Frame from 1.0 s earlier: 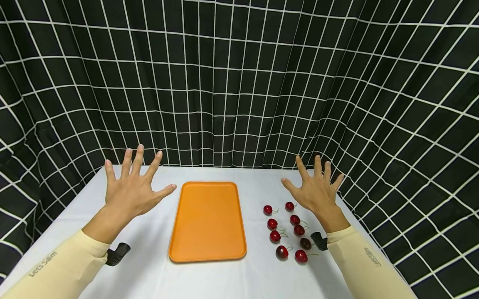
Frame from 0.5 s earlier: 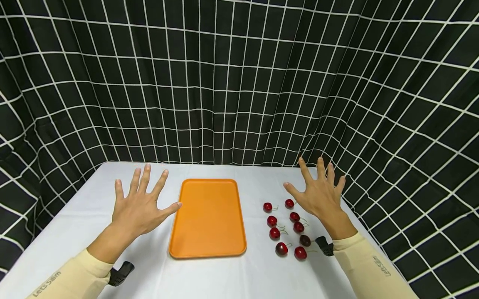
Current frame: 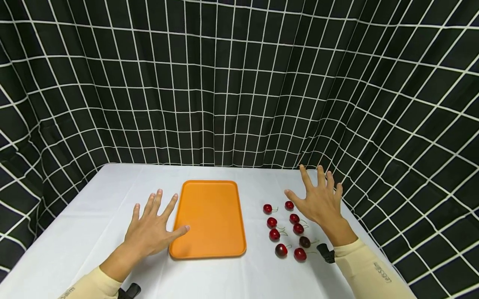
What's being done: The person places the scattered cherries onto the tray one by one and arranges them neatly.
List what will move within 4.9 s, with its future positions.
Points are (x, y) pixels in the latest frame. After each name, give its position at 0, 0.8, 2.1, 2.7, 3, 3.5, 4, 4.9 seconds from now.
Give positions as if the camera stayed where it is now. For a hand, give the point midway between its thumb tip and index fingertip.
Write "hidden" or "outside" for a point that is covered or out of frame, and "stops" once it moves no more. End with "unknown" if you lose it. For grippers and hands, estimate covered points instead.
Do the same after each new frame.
left hand: (187, 210) (185, 224) (186, 239) unknown
right hand: (299, 178) (301, 188) (301, 192) (299, 204) (310, 212) (318, 231) (316, 247) (312, 256)

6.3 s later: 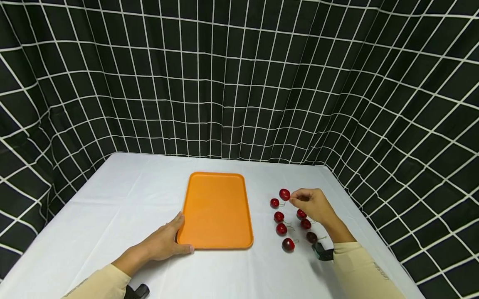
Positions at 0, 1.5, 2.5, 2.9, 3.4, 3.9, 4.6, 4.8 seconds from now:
red cherry: (284, 194) (203, 176) (196, 177) stops
right hand: (295, 201) (213, 180) (207, 178) (209, 176) (223, 162) (270, 166) (325, 220) (324, 232)

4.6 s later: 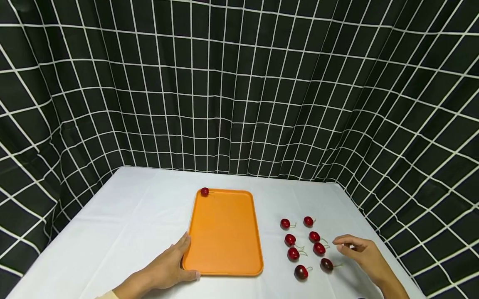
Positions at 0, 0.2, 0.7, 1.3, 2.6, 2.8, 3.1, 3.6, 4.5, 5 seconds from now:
dark red cherry: (326, 265) (326, 265) (326, 265) (326, 264) (245, 191) (234, 186) (223, 186) (210, 195) (205, 199) (205, 199)
right hand: (340, 244) (339, 256) (337, 266) (338, 269) (256, 197) (244, 191) (232, 192) (221, 199) (215, 202) (217, 199)

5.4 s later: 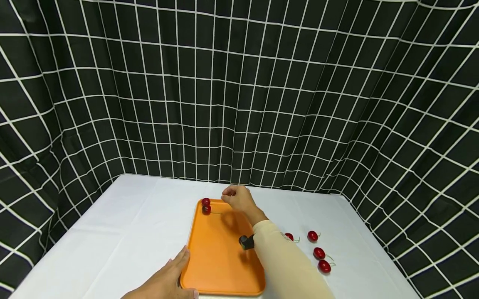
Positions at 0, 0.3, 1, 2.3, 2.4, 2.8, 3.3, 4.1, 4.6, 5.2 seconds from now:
red cherry: (324, 267) (324, 267) (324, 267) (324, 267) (324, 267) (325, 265) (324, 240) (282, 198) (239, 193) (214, 206)
right hand: (227, 197) (239, 188) (292, 196) (334, 262) (333, 264) (335, 264) (335, 239) (294, 198) (251, 193) (224, 206)

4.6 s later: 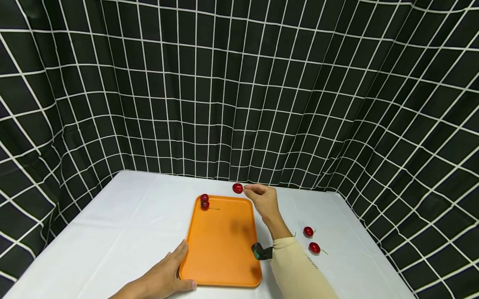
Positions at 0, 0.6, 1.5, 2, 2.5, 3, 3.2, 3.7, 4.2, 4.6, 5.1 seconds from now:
red cherry: (237, 189) (213, 201) (203, 213) stops
right hand: (249, 189) (223, 202) (212, 213) (212, 213) (212, 213) (212, 213) (215, 209) (224, 193) (259, 190) (302, 196) (333, 223)

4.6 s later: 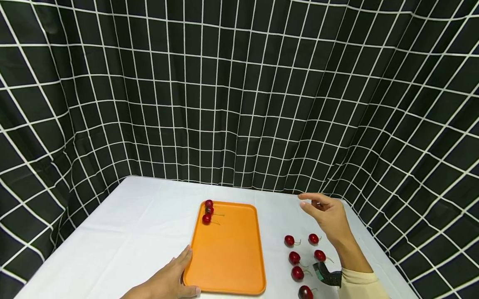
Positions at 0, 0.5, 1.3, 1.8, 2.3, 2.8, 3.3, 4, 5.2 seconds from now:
red cherry: (320, 256) (320, 256) (320, 256) (320, 256) (320, 256) (320, 256) (321, 253) (312, 226) (218, 201)
right hand: (306, 201) (338, 229) (334, 257) (333, 259) (333, 260) (334, 259) (333, 261) (324, 232) (228, 207)

